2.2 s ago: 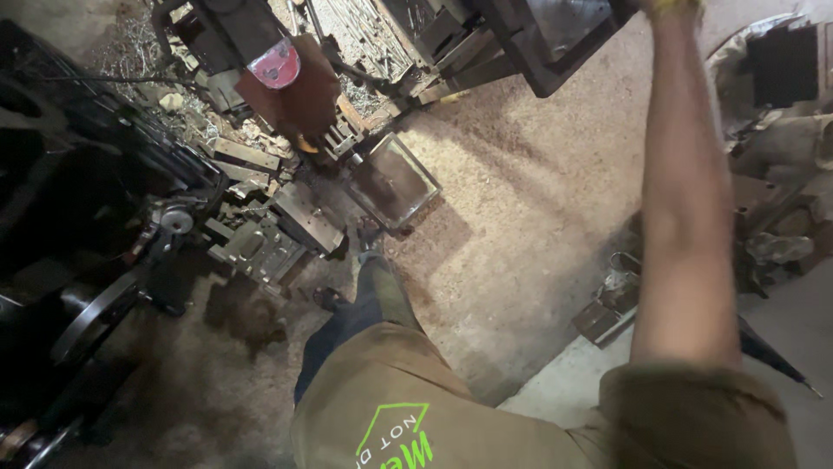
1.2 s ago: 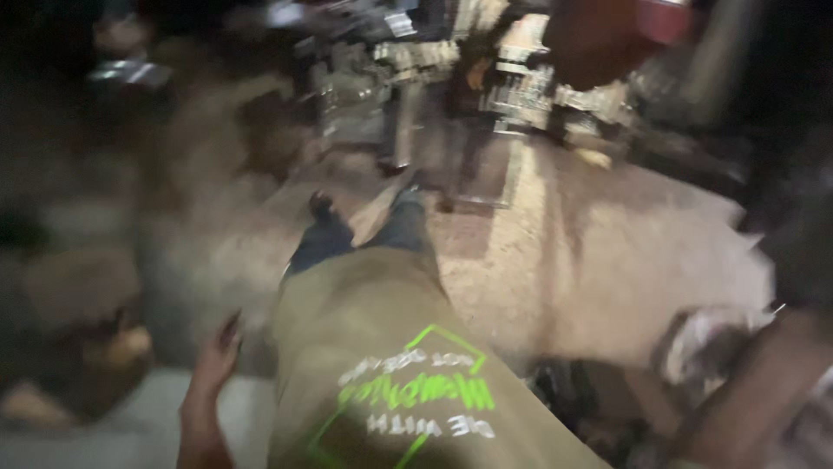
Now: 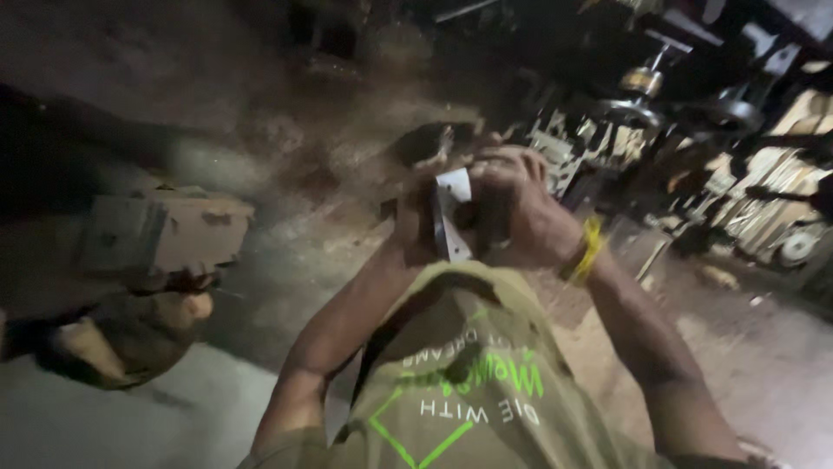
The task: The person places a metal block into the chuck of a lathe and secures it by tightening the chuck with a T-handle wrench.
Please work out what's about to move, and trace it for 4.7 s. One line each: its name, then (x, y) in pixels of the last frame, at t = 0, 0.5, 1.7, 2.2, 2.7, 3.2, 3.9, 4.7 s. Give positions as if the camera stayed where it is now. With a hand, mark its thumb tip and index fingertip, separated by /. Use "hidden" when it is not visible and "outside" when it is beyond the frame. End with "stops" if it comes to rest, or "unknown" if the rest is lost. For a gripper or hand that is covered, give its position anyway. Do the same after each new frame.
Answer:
square metal block with holes: (453, 215) (421, 77) outside outside outside outside outside outside
left hand: (430, 152)/(492, 144) (378, 57)/(411, 13) outside outside outside outside outside outside
right hand: (474, 259)/(489, 162) (483, 112)/(470, 103) outside outside (514, 12)/outside outside outside outside

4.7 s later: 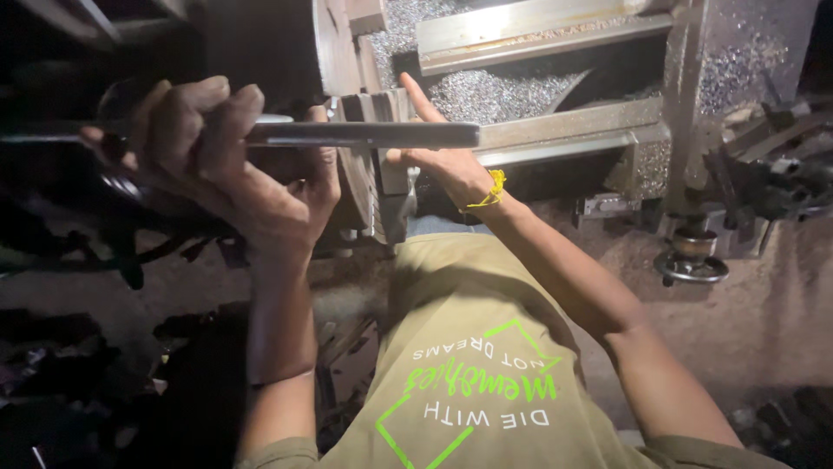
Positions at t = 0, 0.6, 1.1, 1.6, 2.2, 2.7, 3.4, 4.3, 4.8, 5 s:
square metal block with holes: (394, 146) (384, 142) (385, 149) (384, 149) (392, 164) (394, 164) (391, 155) (387, 150) (380, 146) (379, 139)
steel T-handle chuck wrench: (182, 133) (181, 146) (189, 161) (185, 171) (189, 178) (193, 182) (203, 166) (232, 179) (267, 123) (240, 159)
round four-jaw lathe chuck: (312, 111) (297, 112) (289, 122) (293, 114) (295, 108) (295, 116) (297, 119) (314, 118) (314, 118) (322, 127)
left hand: (319, 121)/(247, 105) (287, 130)/(214, 118) (289, 147)/(214, 136) (291, 162)/(217, 157) (295, 176)/(230, 174) (297, 173)/(233, 174) (297, 160)/(239, 153) (101, 51)/(152, 160) (289, 106)/(278, 119) (256, 128)/(247, 129)
right hand: (399, 153)/(410, 75) (377, 150)/(392, 97) (381, 157)/(379, 128) (387, 159)/(383, 125) (391, 180)/(397, 137) (394, 176)/(392, 135) (389, 170)/(394, 128) (386, 161)/(377, 130) (377, 159)/(377, 125) (375, 152)/(383, 115)

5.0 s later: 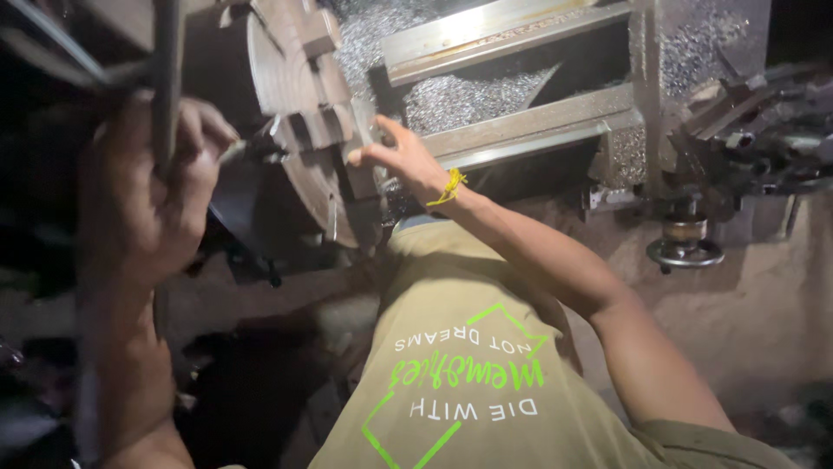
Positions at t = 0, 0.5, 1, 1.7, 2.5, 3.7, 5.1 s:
square metal block with holes: (363, 143) (360, 115) (369, 125) (365, 132) (351, 121) (364, 96) (364, 106)
steel T-handle chuck wrench: (167, 156) (330, 301) (380, 296) (382, 300) (373, 288) (331, 308) (302, 290)
round four-jaw lathe chuck: (280, 130) (264, 150) (274, 164) (254, 152) (254, 152) (254, 152) (256, 119)
left hand: (213, 134)/(204, 136) (347, 291)/(339, 293) (375, 262)/(370, 259) (376, 264)/(372, 258) (367, 247)/(366, 238) (299, 286)/(291, 278) (329, 248)/(328, 279)
right hand: (357, 156)/(368, 120) (379, 167)/(358, 72) (377, 171)/(354, 63) (374, 176)/(353, 74) (356, 169)/(329, 54) (369, 151)/(338, 25) (375, 79)/(351, 55)

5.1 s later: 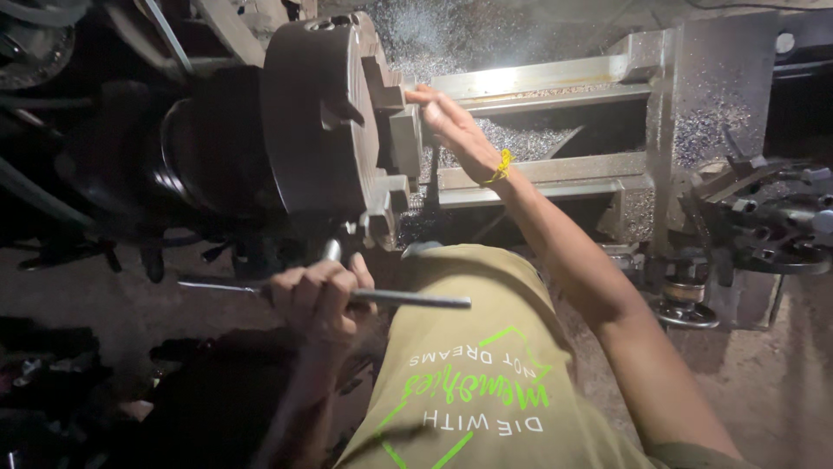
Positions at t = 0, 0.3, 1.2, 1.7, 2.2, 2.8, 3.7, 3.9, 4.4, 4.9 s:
square metal block with holes: (406, 138) (409, 128) (410, 119) (395, 108) (397, 119) (398, 117) (405, 124) (401, 125) (401, 133) (400, 141)
steel T-handle chuck wrench: (325, 292) (351, 314) (285, 1) (261, 108) (273, 182) (281, 115) (272, 140) (279, 150) (277, 161) (277, 161)
left hand: (357, 257)/(352, 286) (379, 305)/(376, 311) (320, 16)/(314, 4) (289, 94)/(287, 106) (276, 157)/(298, 186) (308, 120)/(300, 133) (287, 145)/(274, 102) (268, 185)/(267, 152) (399, 208)/(429, 192) (400, 191)/(416, 164)
right hand: (422, 116)/(403, 93) (419, 111)/(430, 85) (419, 122)/(423, 104) (413, 127)/(417, 112) (412, 142)/(409, 128) (413, 140)/(405, 125) (416, 148)/(412, 131) (412, 153)/(406, 136) (411, 162)/(408, 139) (408, 165)/(404, 143)

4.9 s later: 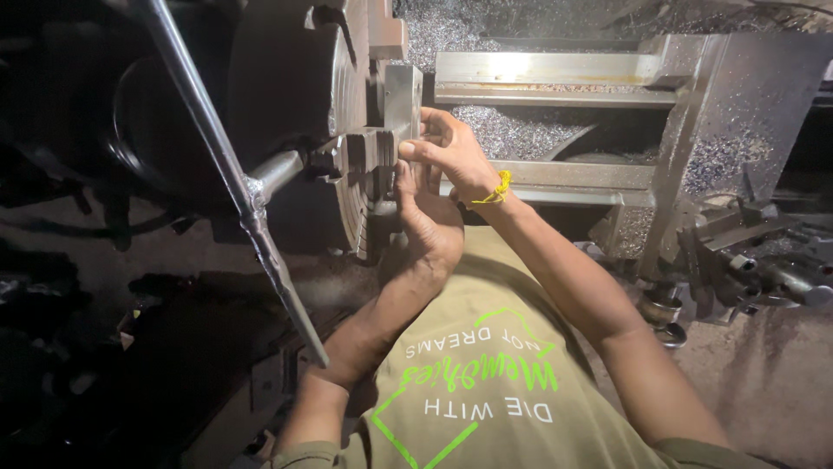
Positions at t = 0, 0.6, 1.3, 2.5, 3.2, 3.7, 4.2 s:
square metal block with holes: (402, 117) (400, 133) (394, 137) (397, 138) (397, 140) (390, 138) (390, 139)
left hand: (397, 174)/(417, 142) (391, 190)/(415, 155) (390, 196)/(415, 176) (393, 197)/(420, 170) (389, 199)/(417, 177) (383, 196)/(413, 174) (381, 197)/(411, 177)
right hand: (408, 148)/(407, 117) (454, 108)/(410, 125) (402, 162)/(408, 124) (435, 121)/(408, 132) (407, 156)/(414, 132) (407, 143)/(410, 134) (403, 148)/(413, 133)

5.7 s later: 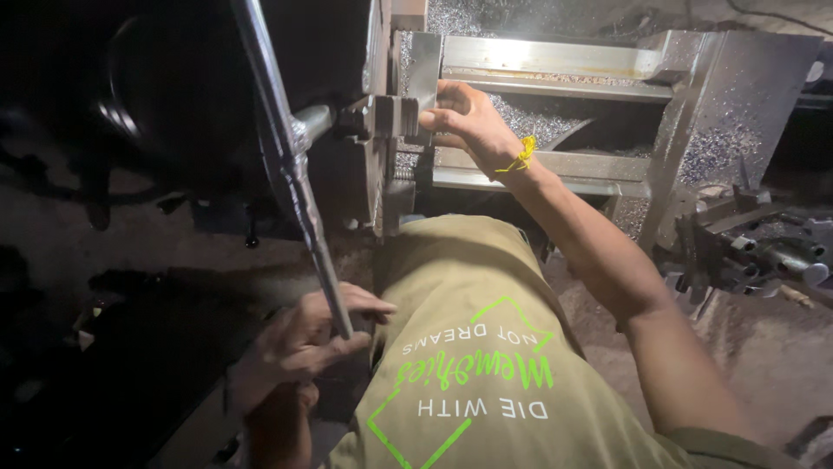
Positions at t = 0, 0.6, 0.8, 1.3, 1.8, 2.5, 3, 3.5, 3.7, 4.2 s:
square metal block with holes: (423, 89) (429, 84) (428, 86) (427, 85) (429, 85) (431, 83) (426, 77) (382, 135) stops
steel T-handle chuck wrench: (292, 146) (297, 133) (269, 149) (276, 100) (277, 109) (284, 112) (271, 123) (264, 125) (286, 114) (279, 111)
left hand: (367, 338)/(371, 305) (379, 193)/(339, 142) (269, 172)/(296, 152) (263, 7)/(294, 17) outside/(240, 11) (300, 14)/(269, 3) (321, 51)/outside (382, 214)/(370, 159) (412, 209)/(372, 151) (402, 228)/(377, 181)
right hand: (434, 115)/(432, 86) (442, 101)/(438, 74) (443, 104)/(434, 81) (430, 101)/(426, 80) (433, 92)/(427, 74) (426, 99)/(423, 76) (433, 94)/(428, 67) (415, 39)/outside (369, 121)/(263, 7) (370, 96)/(278, 31)

